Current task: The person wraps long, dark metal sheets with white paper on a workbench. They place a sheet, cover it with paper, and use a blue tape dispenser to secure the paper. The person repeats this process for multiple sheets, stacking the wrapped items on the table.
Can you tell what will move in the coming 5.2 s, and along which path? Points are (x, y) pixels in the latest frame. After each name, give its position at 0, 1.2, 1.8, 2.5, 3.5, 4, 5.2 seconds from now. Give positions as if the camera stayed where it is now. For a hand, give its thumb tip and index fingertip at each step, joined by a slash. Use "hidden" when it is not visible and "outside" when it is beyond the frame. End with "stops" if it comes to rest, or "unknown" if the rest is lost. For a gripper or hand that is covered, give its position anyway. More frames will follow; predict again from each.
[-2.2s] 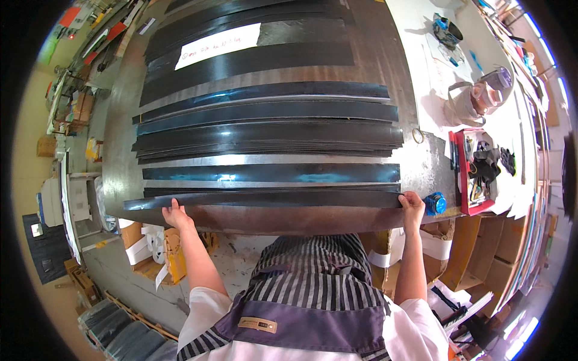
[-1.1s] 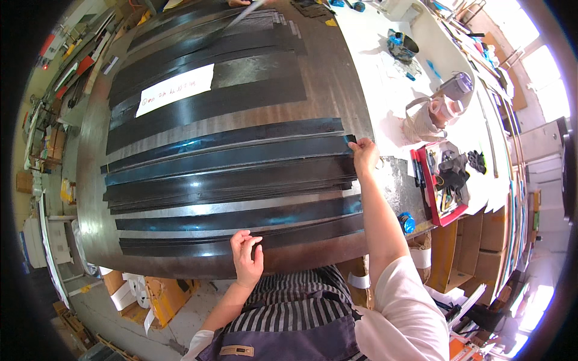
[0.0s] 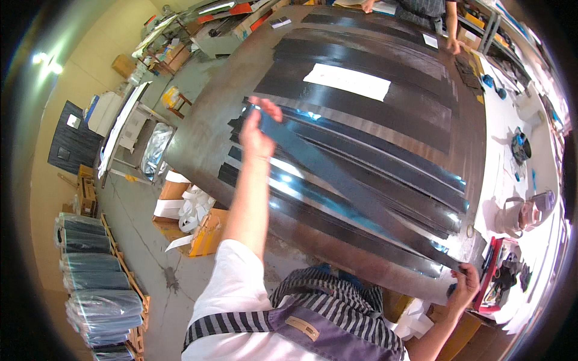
long dark strip with blue film: (348, 188) (327, 249) (330, 247) (336, 251) (340, 253) (341, 254) (347, 257)
white backing paper strip: hidden (333, 252) (340, 254) (347, 257) (347, 257) stops
left hand: (254, 108)/(256, 99) (395, 295)/(400, 291) (403, 287)/(409, 286) (404, 288)/(407, 285) (405, 289)/(411, 287) (405, 288)/(411, 287) (392, 286)/(398, 285)
right hand: (454, 277)/(460, 267) (413, 292)/(424, 282) (408, 295)/(409, 291) (412, 292)/(413, 292) (416, 289)/(417, 288) (420, 284)/(420, 285) (440, 286)/(444, 286)

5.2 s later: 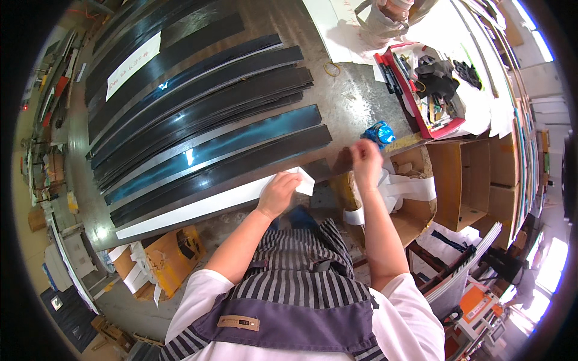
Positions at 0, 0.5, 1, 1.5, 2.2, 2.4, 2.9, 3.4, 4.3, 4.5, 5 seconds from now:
long dark strip with blue film: (224, 199) (223, 200) (222, 200) (222, 198) (209, 202) (202, 205) (195, 208) (186, 198) stops
white backing paper strip: (224, 199) (224, 199) (223, 200) (221, 212) (207, 207) (192, 230) (179, 208) (169, 256) (176, 244) (149, 252) (133, 268)
round blue tape-wrapped weight: (379, 134) (332, 164) (315, 164) (317, 169) stops
left hand: (294, 187)/(299, 182) (295, 187)/(300, 182) (298, 183)/(302, 175) (205, 211)/(210, 205) (187, 216)/(190, 210) (161, 224)/(165, 218) (162, 225)/(161, 218) (130, 231)/(129, 229) (168, 266)/(167, 252) (128, 270)/(127, 266) (137, 266)/(125, 263)
right hand: (353, 146)/(358, 143) (329, 173)/(336, 149) (306, 191)/(309, 174) (263, 291)/(262, 290) (206, 248)/(208, 247) (191, 297)/(187, 293) (166, 232)/(168, 231) (172, 291)/(172, 290) (150, 259)/(145, 259) (162, 254)/(151, 250) (239, 210)/(238, 211)

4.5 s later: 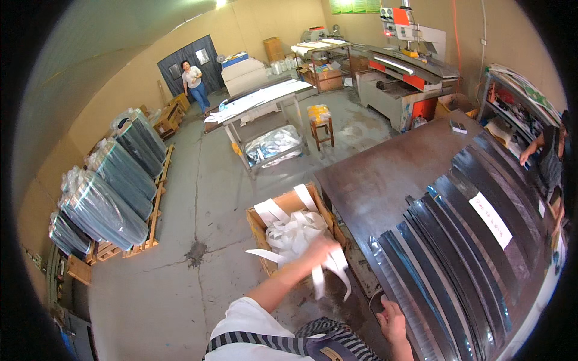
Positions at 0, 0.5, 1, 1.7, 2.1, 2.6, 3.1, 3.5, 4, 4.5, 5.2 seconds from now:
long dark strip with blue film: (411, 305) (411, 305) (411, 305) (411, 305) (411, 305) (411, 305) (411, 305) (411, 305) (411, 305) (401, 342) (406, 344)
white backing paper strip: (334, 262) (294, 218) (297, 229) (297, 229) (297, 229) hidden hidden hidden hidden hidden hidden
left hand: (333, 251)/(338, 250) (315, 242)/(318, 226) (393, 323)/(402, 319) outside outside outside outside outside outside outside outside
right hand: (379, 315)/(382, 303) (400, 357)/(395, 354) (404, 356)/(401, 355) outside outside outside outside outside outside outside outside

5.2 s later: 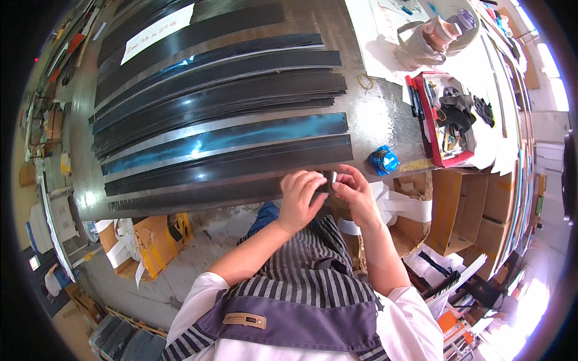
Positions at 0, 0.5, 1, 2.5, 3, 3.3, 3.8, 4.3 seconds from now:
long dark strip with blue film: (226, 193) (222, 194) (243, 185) (236, 173) (238, 172) (241, 172) (218, 175) (219, 173)
left hand: (326, 197)/(323, 180) (309, 202)/(302, 188) (213, 187)/(214, 169) (229, 172)/(220, 168) (229, 172)/(219, 169) (233, 171)/(222, 167) (146, 186)/(122, 183) (147, 184)/(122, 184)
right hand: (335, 184)/(340, 167) (320, 190)/(322, 184) (350, 165)/(351, 165) (351, 154)/(354, 154) (348, 155)/(355, 153) (260, 172)/(260, 168) (259, 171)/(261, 165) (269, 168)/(271, 162)

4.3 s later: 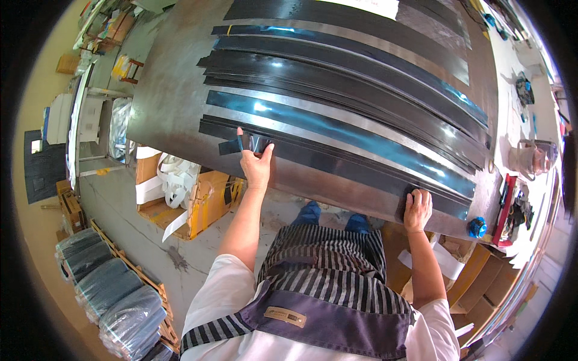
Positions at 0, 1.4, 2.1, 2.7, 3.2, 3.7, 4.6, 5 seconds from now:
long dark strip with blue film: (334, 167) (319, 158) (349, 172) (349, 172) (349, 172) (349, 172) hidden hidden
long black strip: hidden hidden hidden hidden (413, 115) (409, 120) (376, 181) (369, 181)
left hand: (272, 145)/(237, 128) (214, 129)/(184, 117) (231, 132)/(206, 113) (321, 165)/(318, 160) (403, 181)/(405, 163) (424, 154)/(424, 132) (235, 133)/(232, 127) (252, 145)/(222, 148)
right hand: (409, 195)/(414, 192) (321, 172)/(323, 164) (310, 172)/(314, 163) (449, 213)/(455, 209) (475, 204)/(487, 199) (460, 157)/(467, 152) (459, 212)/(462, 214) (452, 210)/(458, 210)

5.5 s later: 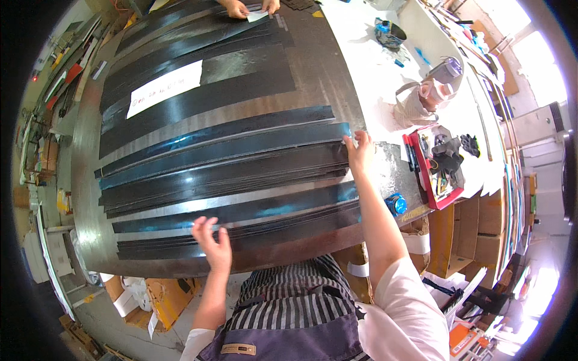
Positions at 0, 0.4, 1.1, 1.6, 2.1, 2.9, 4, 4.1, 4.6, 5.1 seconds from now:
long dark strip with blue film and white backing: (224, 147) (224, 148) (250, 164) (216, 240) (238, 230) (244, 243) (234, 244) stops
left hand: (220, 231)/(213, 221) (257, 234)/(256, 226) (132, 182)/(139, 174) (209, 242)/(235, 252) (142, 209)/(153, 204) (181, 249)/(165, 241) (326, 235)/(336, 229) stops
right hand: (346, 141)/(357, 136) (348, 133)/(351, 134) (395, 211)/(400, 195) (380, 273)/(388, 261) (412, 263)/(423, 235) (342, 226)/(347, 212) (343, 228)/(342, 221) (343, 230)/(343, 222) (342, 228)/(343, 227) (343, 222)/(346, 224)

